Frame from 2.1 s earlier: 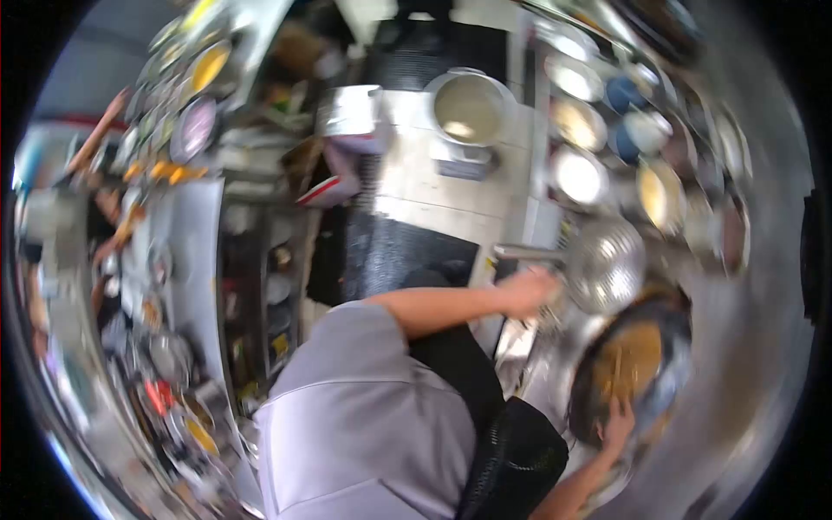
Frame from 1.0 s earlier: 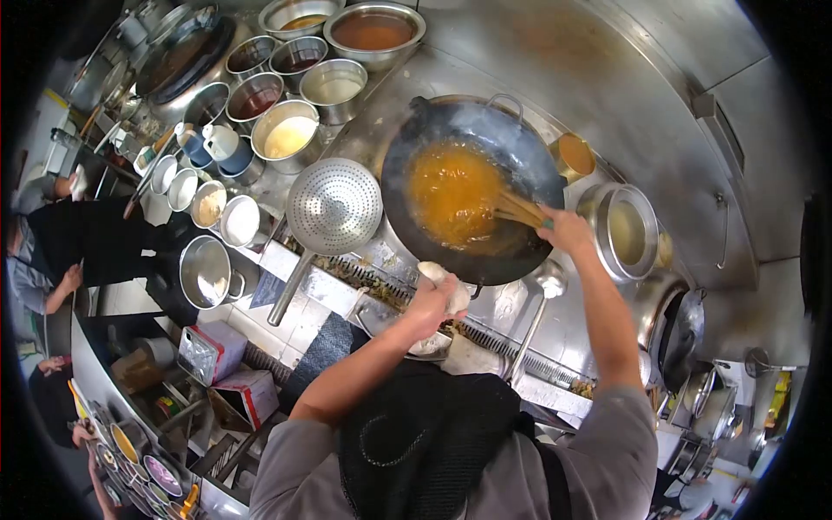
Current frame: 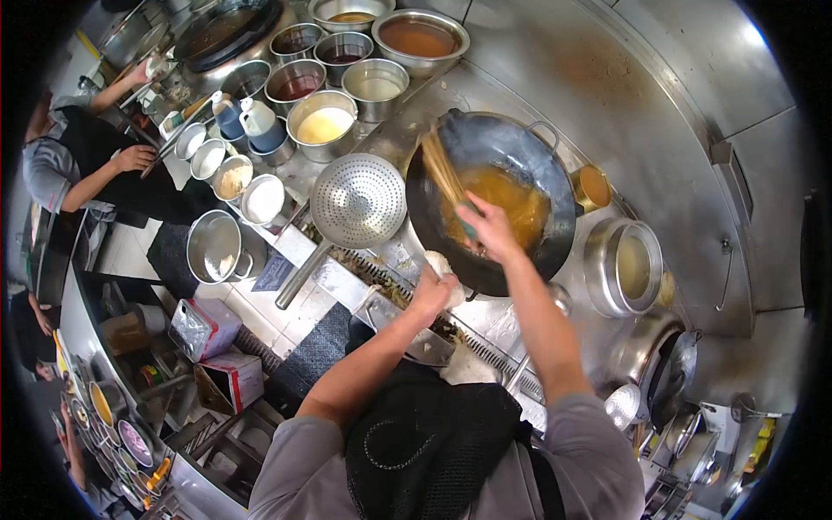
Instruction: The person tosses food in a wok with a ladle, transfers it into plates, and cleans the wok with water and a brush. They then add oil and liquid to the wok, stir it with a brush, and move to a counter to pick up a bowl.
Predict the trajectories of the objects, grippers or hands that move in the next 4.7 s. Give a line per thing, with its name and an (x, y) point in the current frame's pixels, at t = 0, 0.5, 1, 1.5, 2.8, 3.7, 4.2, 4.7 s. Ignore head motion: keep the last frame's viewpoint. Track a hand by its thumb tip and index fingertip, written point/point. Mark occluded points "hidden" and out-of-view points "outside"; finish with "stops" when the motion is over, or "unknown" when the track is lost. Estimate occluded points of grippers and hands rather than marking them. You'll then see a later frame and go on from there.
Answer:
bamboo wok brush with green binding: (450, 185) (534, 226) (525, 275) (453, 201) (472, 172) (457, 237) (467, 234) (459, 182)
right hand: (459, 208)/(465, 193) (545, 245)/(554, 227) (536, 302)/(542, 280) (458, 230)/(470, 215) (466, 198)/(479, 189) (477, 268)/(481, 239) (480, 266)/(487, 236) (455, 202)/(469, 186)

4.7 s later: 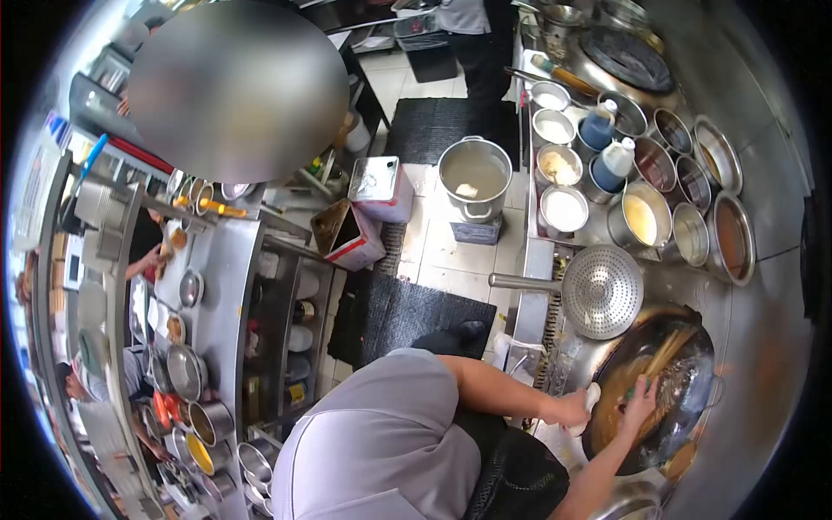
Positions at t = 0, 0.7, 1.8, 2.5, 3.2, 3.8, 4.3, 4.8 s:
black wok: (650, 394) (649, 399) (633, 491) (646, 420) (644, 416) (647, 399) (651, 391) (654, 391)
bamboo wok brush with green binding: (658, 364) (543, 490) outside outside outside (655, 518) (656, 360) (602, 430)
small white cloth: (586, 407) (580, 410) (576, 460) (582, 407) (549, 409) (582, 402) (588, 400) (587, 398)
left hand: (589, 412)/(582, 396) (589, 411)/(583, 391) (563, 453)/(591, 442) (591, 403)/(600, 393) (555, 410)/(570, 388) (589, 406)/(589, 385) (595, 402)/(590, 380) (599, 399)/(587, 381)
right hand: (644, 373)/(656, 372) (512, 487)/(531, 497) outside outside outside outside (629, 385)/(651, 376) (601, 464)/(618, 442)

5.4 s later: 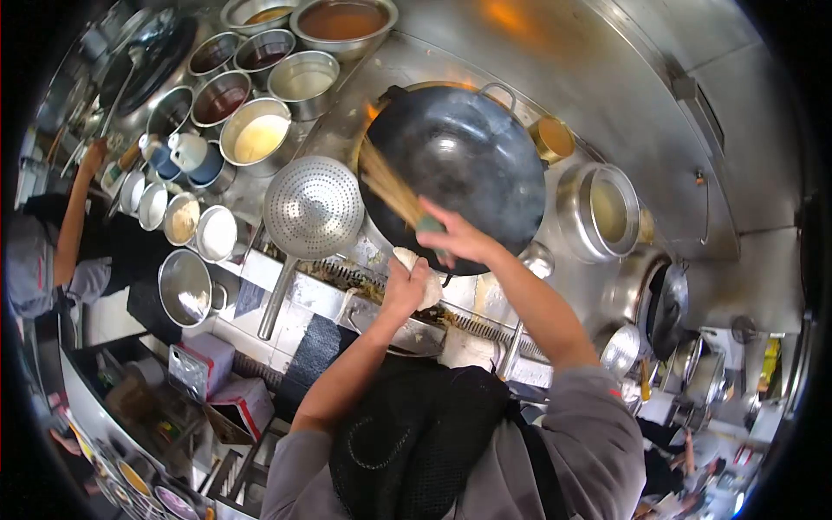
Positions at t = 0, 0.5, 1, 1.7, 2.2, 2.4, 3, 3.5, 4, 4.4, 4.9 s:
bamboo wok brush with green binding: (400, 195) (558, 141) (556, 182) (496, 316) (486, 317) stops
small white cloth: (419, 277) (420, 279) (398, 285) (323, 293) (308, 307) stops
left hand: (421, 256)/(408, 255) (427, 263)/(411, 256) (403, 263)/(393, 259) (326, 296)/(308, 275) (327, 400)/(299, 401) (342, 434)/(325, 442) (328, 461)/(325, 464) (292, 483)/(292, 482) outside outside outside
right hand: (435, 233)/(433, 195) (521, 162)/(550, 154) (555, 221)/(576, 208) (481, 339)/(501, 325) (527, 302)/(540, 294) (531, 274)/(541, 263) (507, 303)/(509, 298) (497, 331)/(510, 314) (311, 378)/(308, 365) (273, 429)/(272, 419) (263, 438)/(263, 431)

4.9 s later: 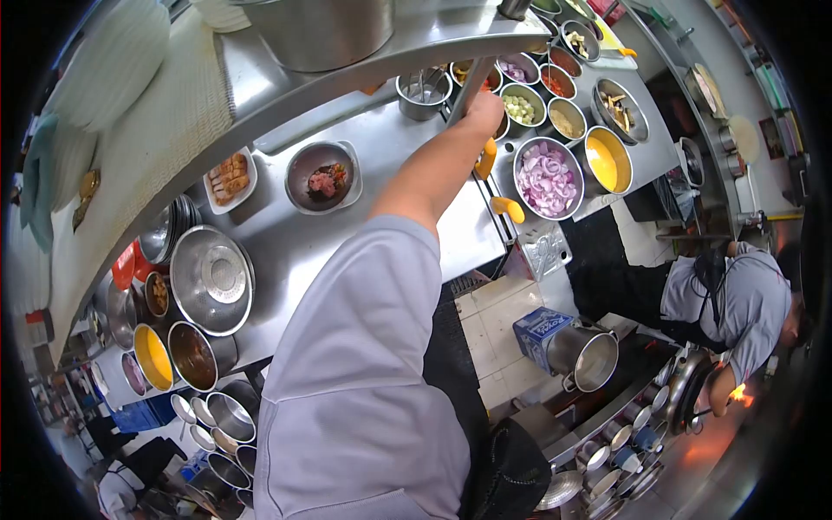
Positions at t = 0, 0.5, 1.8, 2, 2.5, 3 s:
left hand: (492, 109)/(489, 109) (517, 128)/(516, 122) (421, 379)/(430, 370) (362, 349)/(360, 336) (319, 298)/(306, 286) (316, 276)/(306, 275)
right hand: (505, 401)/(504, 397) (499, 406)/(497, 401) (380, 467)/(378, 463) (405, 475)/(406, 472) (435, 454)/(434, 450) (448, 433)/(449, 430)

